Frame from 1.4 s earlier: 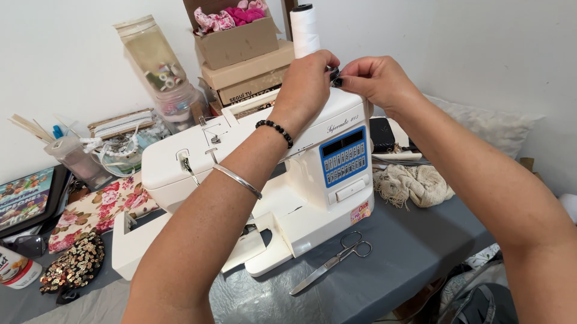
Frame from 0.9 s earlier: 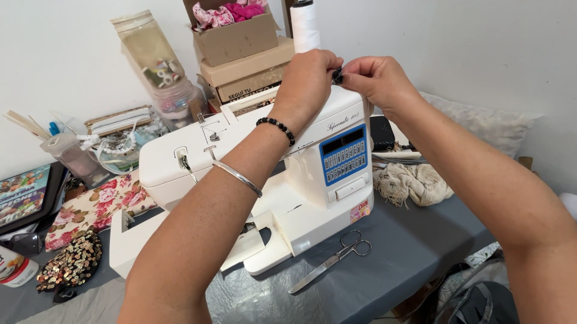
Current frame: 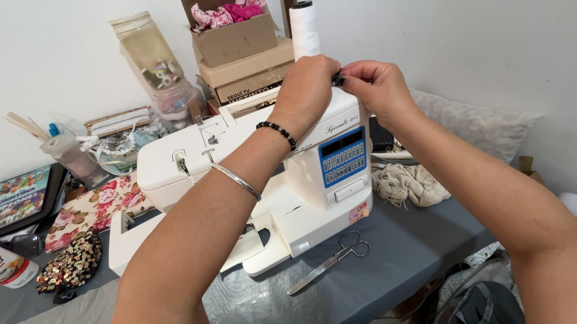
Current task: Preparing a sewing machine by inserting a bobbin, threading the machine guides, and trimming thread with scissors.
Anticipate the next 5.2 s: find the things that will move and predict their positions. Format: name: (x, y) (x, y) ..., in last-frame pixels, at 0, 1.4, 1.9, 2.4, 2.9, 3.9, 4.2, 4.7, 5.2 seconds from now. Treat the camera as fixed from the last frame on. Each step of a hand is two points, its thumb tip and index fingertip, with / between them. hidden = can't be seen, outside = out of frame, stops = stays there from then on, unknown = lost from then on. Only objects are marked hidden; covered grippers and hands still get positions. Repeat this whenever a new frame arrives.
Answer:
metal scissors: (330, 262) (332, 262) (348, 255) (408, 80) (404, 76) (404, 83) (411, 82) (414, 92) (410, 78)
right hand: (338, 80)/(341, 78) (303, 281)/(293, 274) (335, 269)/(327, 260) (365, 87)/(375, 85) (354, 79)/(372, 78) (354, 78)/(374, 85) (352, 80)/(377, 84) (355, 81)/(379, 90) (359, 78)/(381, 82)

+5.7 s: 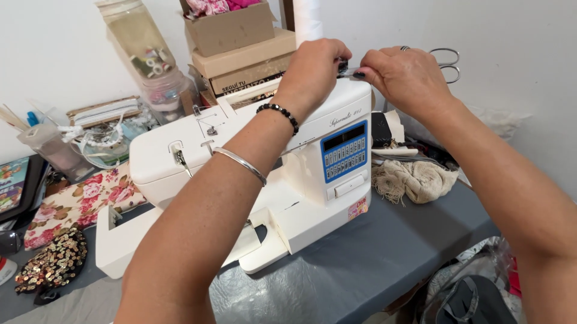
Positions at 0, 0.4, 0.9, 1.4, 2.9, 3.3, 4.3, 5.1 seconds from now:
left hand: (332, 59)/(350, 61) (331, 61)/(338, 76) (340, 59)/(338, 75) (334, 56)/(350, 54) (333, 57)/(351, 56) (339, 61)/(332, 77) (331, 57)/(348, 57) (329, 58)/(347, 60)
right hand: (362, 69)/(369, 69) (361, 69)/(374, 78) (360, 68)/(378, 74) (360, 71)/(372, 68) (361, 68)/(368, 69) (360, 70)/(377, 77) (375, 74)/(374, 71) (362, 62)/(361, 63)

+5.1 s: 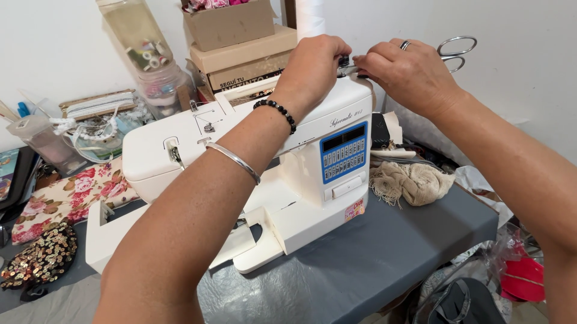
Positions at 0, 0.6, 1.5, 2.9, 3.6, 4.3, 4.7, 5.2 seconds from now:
metal scissors: (408, 63) (409, 62) (358, 239) (371, 232) (429, 70) (420, 68) (416, 70) (415, 72)
bobbin with black thread: (343, 60) (343, 63) (344, 66) (348, 69) (354, 72) (348, 65) stops
left hand: (332, 57)/(350, 59) (335, 61)/(333, 76) (341, 63)/(347, 58) (339, 69)/(358, 60) (340, 73)/(343, 71) (337, 71)/(343, 71) (336, 69)/(338, 71) (336, 69)/(338, 72)
right hand: (366, 61)/(365, 63) (362, 66)/(365, 65) (338, 246)/(328, 245) (328, 271)/(328, 264) (394, 63)/(375, 70) (379, 62)/(366, 62) stops

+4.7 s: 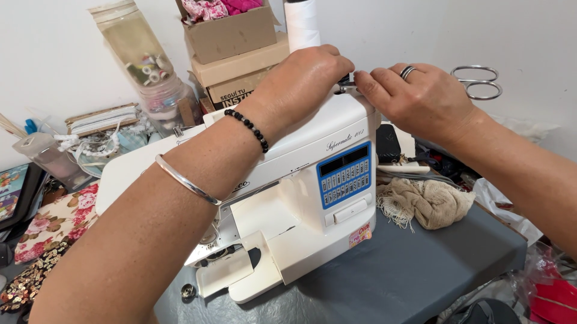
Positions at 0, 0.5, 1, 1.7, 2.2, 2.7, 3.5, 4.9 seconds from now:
metal scissors: (424, 86) (422, 87) (423, 87) (424, 89) (428, 86) (434, 89) (385, 71) (395, 77)
bobbin with black thread: (344, 79) (344, 79) (345, 79) (345, 79) (347, 79) (348, 80) (342, 20) (347, 65)
left hand: (334, 85)/(336, 87) (333, 85)/(336, 88) (331, 86)/(334, 90) (334, 87)/(331, 91) (324, 84)/(334, 94) (331, 85)/(336, 93) (334, 19)/(352, 5) (329, 62)/(328, 69)
right hand: (378, 77)/(364, 74) (379, 76)/(366, 75) (372, 76)/(368, 78) (368, 80)/(370, 77) (364, 82)/(378, 86) (373, 86)/(373, 79) (350, 86)/(351, 84) (358, 86)/(357, 82)

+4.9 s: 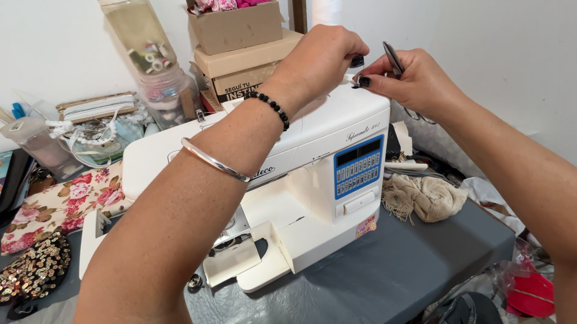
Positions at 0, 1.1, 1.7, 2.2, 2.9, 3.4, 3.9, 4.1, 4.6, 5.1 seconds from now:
metal scissors: (400, 76) (411, 95) (410, 139) (411, 136) (409, 137) (407, 137) (403, 138) (403, 138) (404, 140) (400, 141)
bobbin with black thread: (357, 61) (351, 66) (351, 65) (346, 65) (347, 68) (348, 72) (349, 75) (351, 74) (356, 76) (349, 77)
left hand: (339, 57)/(339, 64) (344, 60)/(360, 60) (348, 63)/(363, 58) (343, 58)/(349, 61) (347, 61)/(353, 61) (347, 67)/(351, 68) (346, 73)/(353, 76) (350, 71)/(356, 75) (353, 74)/(362, 75) (348, 68)/(351, 67)
right hand: (365, 82)/(363, 79) (402, 77)/(390, 72) (384, 110)/(380, 104) (386, 112)/(382, 108) (382, 113)/(380, 111) (381, 116)/(379, 111) (380, 117)/(376, 113) (379, 117)/(375, 112) (381, 119)/(376, 114) (378, 122)/(374, 117)

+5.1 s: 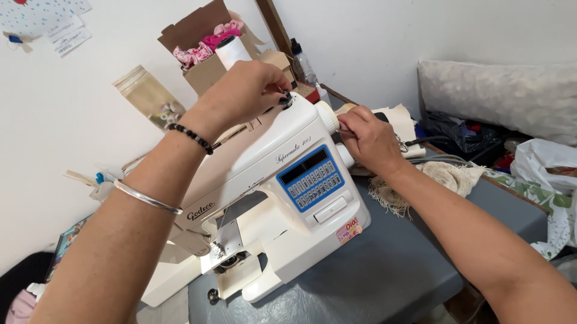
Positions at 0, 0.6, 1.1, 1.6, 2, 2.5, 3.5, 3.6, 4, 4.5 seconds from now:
metal scissors: (371, 140) (370, 138) (373, 134) outside outside hidden hidden hidden hidden hidden
left hand: (279, 95)/(286, 91) (282, 102)/(295, 99) (275, 115)/(289, 83) outside/(285, 291) outside (196, 211)/(197, 207) (249, 203)/(255, 179) (248, 191)/(254, 172) (292, 203)/(264, 196) (227, 222)/(247, 224)
right hand: (343, 127)/(339, 123) (349, 129)/(340, 120) (349, 119)/(350, 106) outside (319, 310)/(313, 301) (416, 80)/(411, 67) (283, 154)/(271, 146) (277, 143)/(275, 144) (267, 94)/(263, 95) (289, 112)/(266, 110)

